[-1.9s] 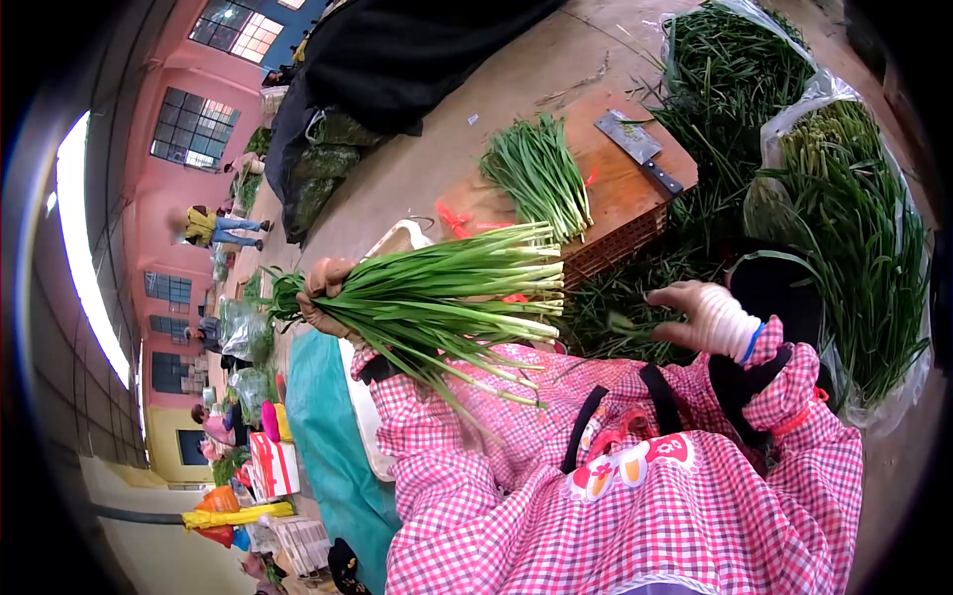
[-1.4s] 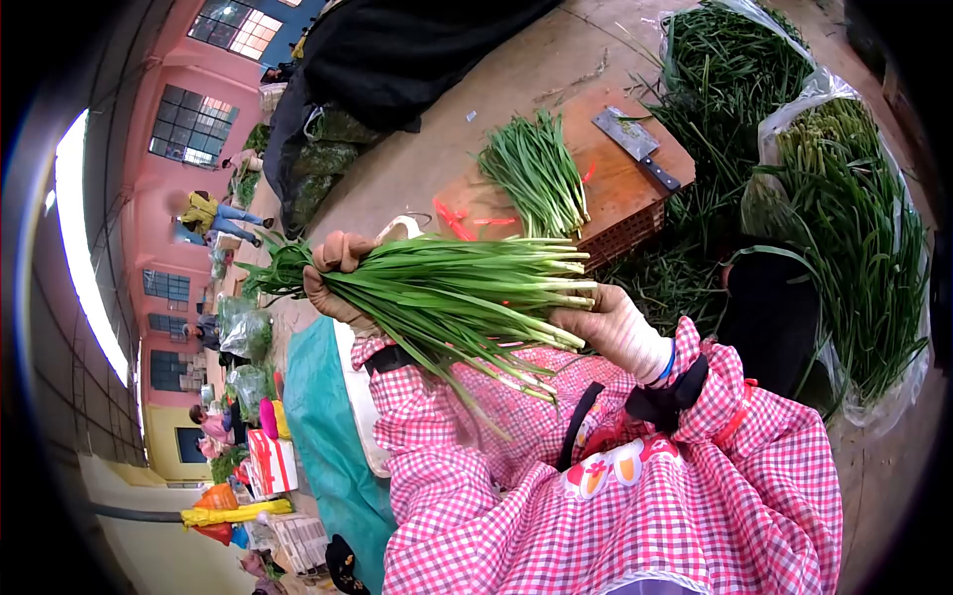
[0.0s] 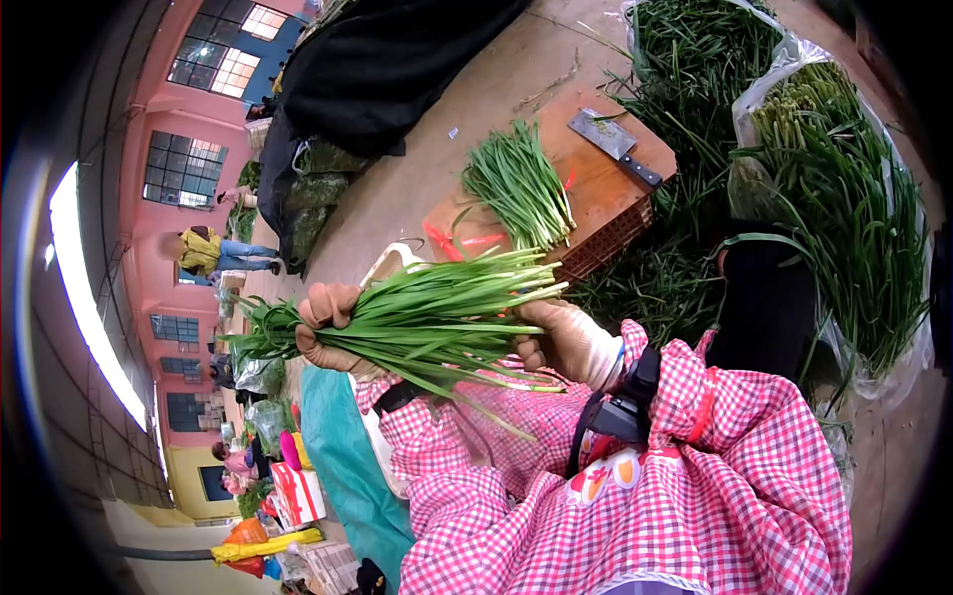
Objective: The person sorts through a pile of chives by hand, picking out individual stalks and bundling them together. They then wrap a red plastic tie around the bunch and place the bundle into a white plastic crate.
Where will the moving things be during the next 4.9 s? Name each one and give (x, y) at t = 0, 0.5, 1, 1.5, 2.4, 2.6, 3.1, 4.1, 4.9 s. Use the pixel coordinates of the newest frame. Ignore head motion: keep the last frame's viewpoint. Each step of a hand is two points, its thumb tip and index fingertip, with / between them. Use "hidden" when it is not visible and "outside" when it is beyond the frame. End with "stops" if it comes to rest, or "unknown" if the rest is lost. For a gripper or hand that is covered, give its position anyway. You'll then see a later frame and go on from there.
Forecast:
bunch of green chives: (414, 320) (417, 328) (424, 335) (402, 364) (344, 322) (332, 336) (361, 301) (396, 300) (412, 304)
left hand: (304, 330)/(318, 334) (297, 329)/(309, 334) (292, 339)/(313, 341) (268, 377)/(288, 379) (302, 287)/(322, 283) (286, 310)/(306, 296) (270, 298)/(283, 300) (312, 318)/(322, 316) (326, 335)/(337, 322)
right hand: (519, 308)/(509, 316) (635, 356)/(634, 350) (519, 363)/(489, 342) (642, 296)/(626, 259) (591, 351)/(557, 317) (545, 343)/(534, 346) (621, 289)/(611, 277) (601, 359)/(613, 360) (521, 367)/(481, 332)

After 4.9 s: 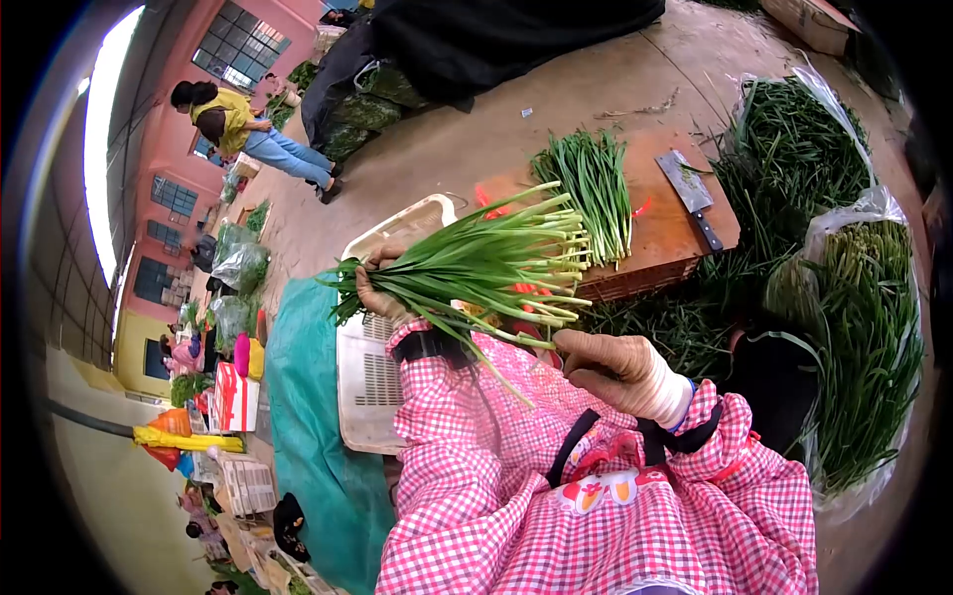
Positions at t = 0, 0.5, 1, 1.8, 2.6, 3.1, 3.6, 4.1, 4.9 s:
bunch of green chives: (462, 268) (468, 271) (467, 270) (462, 271) (467, 262) (467, 269) (481, 274) (501, 287) (498, 279)
left hand: (357, 265)/(375, 255) (373, 272)/(383, 271) (361, 276)/(378, 263) (341, 261)/(359, 253) (350, 241)/(371, 239) (386, 219)/(403, 227) (378, 228)/(389, 243) (375, 256)/(391, 261) (388, 225)/(404, 239)
right hand: (579, 379)/(559, 332) (582, 380)/(578, 371) (616, 303)/(584, 296) (588, 376)/(562, 386) (638, 349)/(613, 334) (633, 328)/(620, 346) (627, 371)/(626, 333) (587, 349)/(583, 338) (650, 312)/(626, 296)

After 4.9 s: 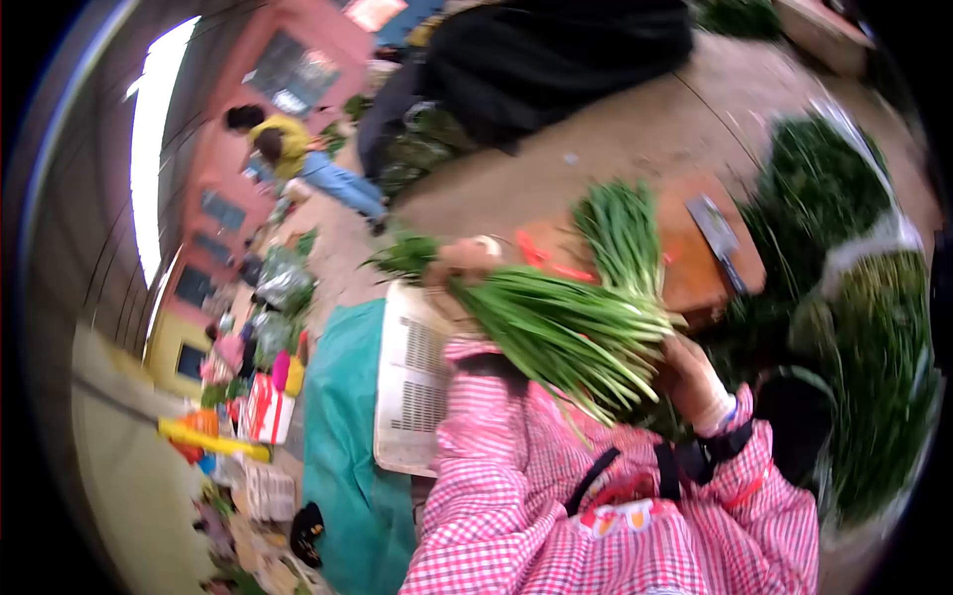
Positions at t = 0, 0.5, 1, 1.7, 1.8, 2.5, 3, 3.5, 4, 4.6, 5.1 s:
bunch of green chives: (529, 315) (561, 254) (644, 230) (689, 303) (693, 297) (671, 298) (675, 314) (676, 314) (676, 308) (682, 308) (662, 286)
left hand: (436, 264)/(449, 276) (574, 238)/(581, 241) (684, 238)/(673, 214) (631, 301)/(645, 293) (638, 334)/(667, 334) (669, 347)/(689, 351) (662, 352)/(680, 352) (660, 350)/(682, 354) (668, 353)/(691, 360) (675, 370)/(699, 378) (667, 368)/(673, 374)
right hand: (663, 349)/(643, 334) (707, 341)/(704, 329) (628, 328)/(683, 257) (704, 284)/(686, 268) (696, 288)/(683, 280) (686, 292)/(684, 296) (705, 323)/(695, 319) (713, 294)/(704, 294) (704, 362)/(703, 368) (678, 388)/(672, 392) (666, 414)/(666, 428)

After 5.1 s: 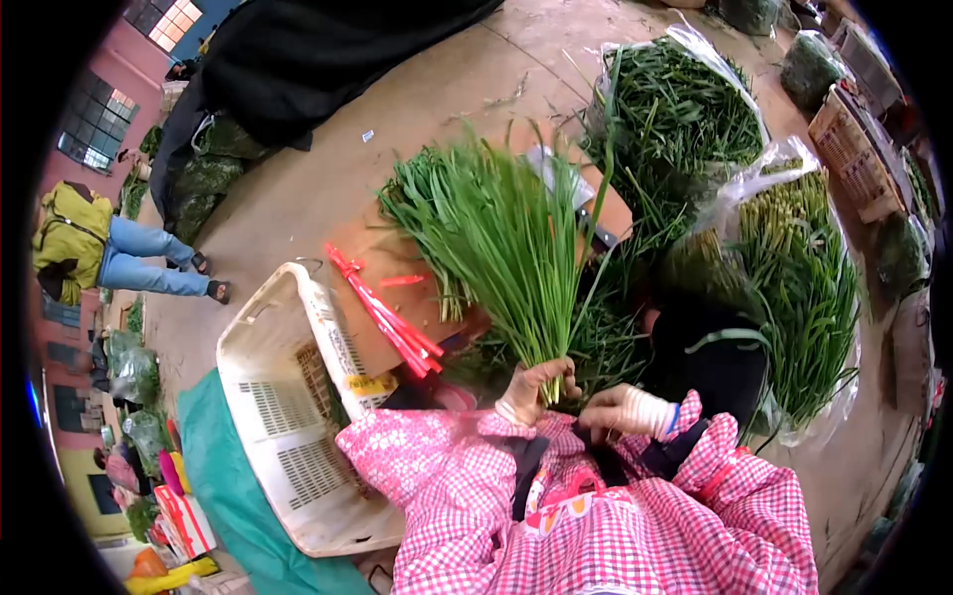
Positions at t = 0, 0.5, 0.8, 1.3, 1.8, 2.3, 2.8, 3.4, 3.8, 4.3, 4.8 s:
bunch of green chives: (521, 268) (546, 295) (553, 303) (551, 306) (554, 306) (548, 301) (545, 299) stops
left hand: (559, 361)/(567, 364) (563, 376)/(575, 372) (557, 386)/(568, 377) (558, 385)/(576, 376) (556, 379)/(570, 374) stops
right hand: (583, 419)/(586, 428) (581, 375)/(573, 365) (571, 372)/(576, 364) (573, 359)/(575, 357) (577, 358)/(583, 359) (575, 348)/(574, 345) (558, 349)/(565, 343) (559, 344)/(561, 346) (556, 339)/(558, 339) (557, 333)/(558, 335) (574, 332)/(572, 330)

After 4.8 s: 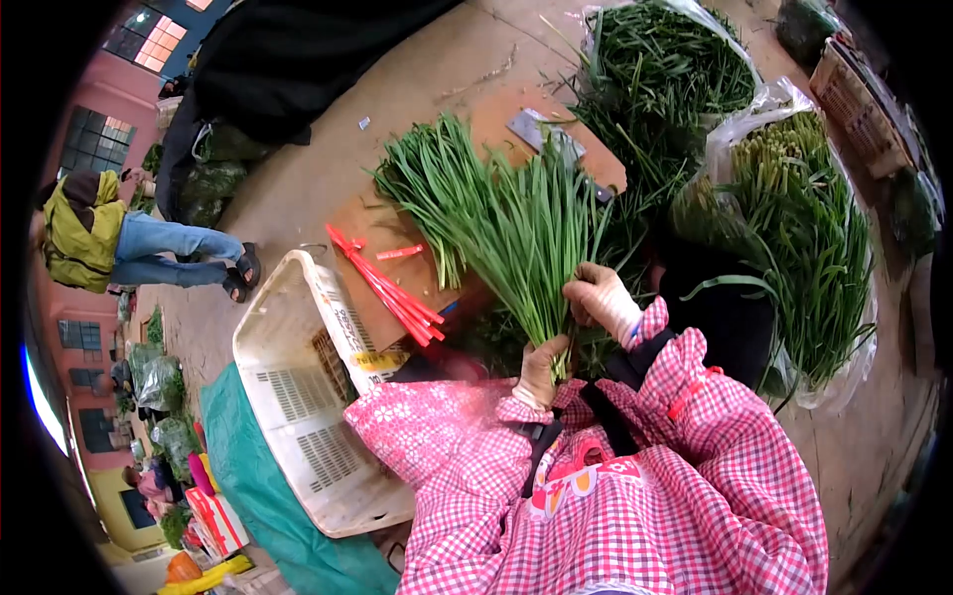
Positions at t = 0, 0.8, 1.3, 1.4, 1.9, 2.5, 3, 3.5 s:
bunch of green chives: (536, 253) (553, 276) (572, 268) (571, 269) (551, 270) (540, 272) (527, 268) (511, 280)
single chive stalk: hidden (689, 321) (847, 401) (825, 420) hidden hidden hidden hidden
left hand: (561, 338)/(568, 336) (568, 364)/(585, 361) (569, 371)/(577, 376) (565, 374)/(573, 380) (568, 381)/(576, 386) (557, 399)/(563, 404) (539, 407)/(560, 399) (533, 417)/(547, 408)
right hand: (568, 289)/(568, 288) (597, 369)/(604, 356) (842, 396)/(841, 388) (836, 423)/(832, 419) (778, 446)/(760, 453) (654, 377)/(639, 359) (602, 360)/(592, 341) (603, 372)/(600, 352)

